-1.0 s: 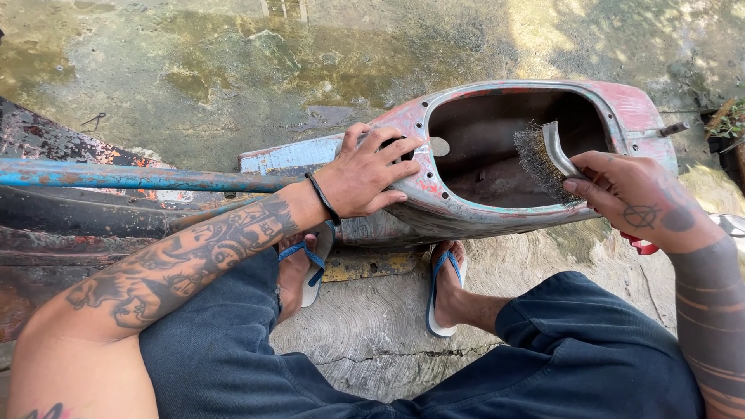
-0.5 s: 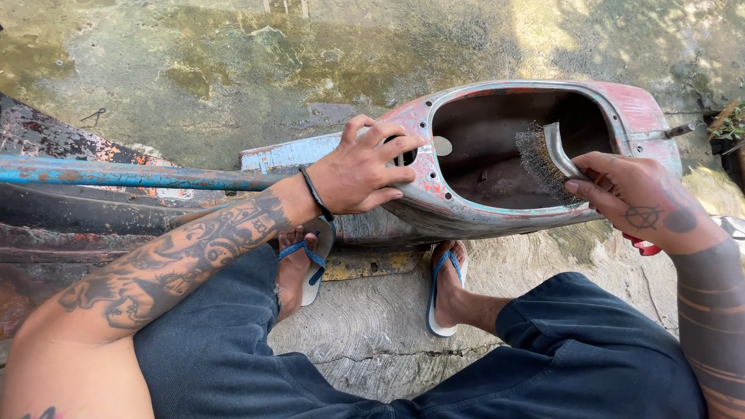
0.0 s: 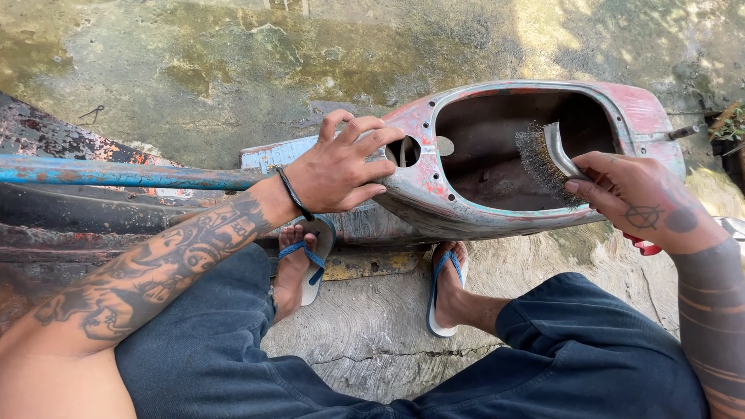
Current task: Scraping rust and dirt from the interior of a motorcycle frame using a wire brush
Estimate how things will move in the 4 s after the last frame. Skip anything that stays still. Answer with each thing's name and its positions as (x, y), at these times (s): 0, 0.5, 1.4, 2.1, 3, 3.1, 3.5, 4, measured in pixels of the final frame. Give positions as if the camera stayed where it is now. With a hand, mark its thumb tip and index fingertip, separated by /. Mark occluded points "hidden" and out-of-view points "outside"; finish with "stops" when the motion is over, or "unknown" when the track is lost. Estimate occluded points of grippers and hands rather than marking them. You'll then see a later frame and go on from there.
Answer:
wire brush with red handle: (560, 165) (549, 162) (534, 156) (420, 186) (416, 144) (427, 105) (414, 124) (399, 106)
left hand: (382, 190)/(385, 171) (358, 180)/(362, 168) (340, 175)/(349, 164) (290, 181)/(263, 187) (306, 188)/(262, 196) stops
right hand: (570, 187)/(573, 180) (562, 182)/(563, 177) (547, 175)/(548, 170) (438, 175)/(434, 179) (439, 137)/(423, 132) (446, 119)/(432, 114) (426, 124)/(418, 113) (416, 118)/(406, 109)

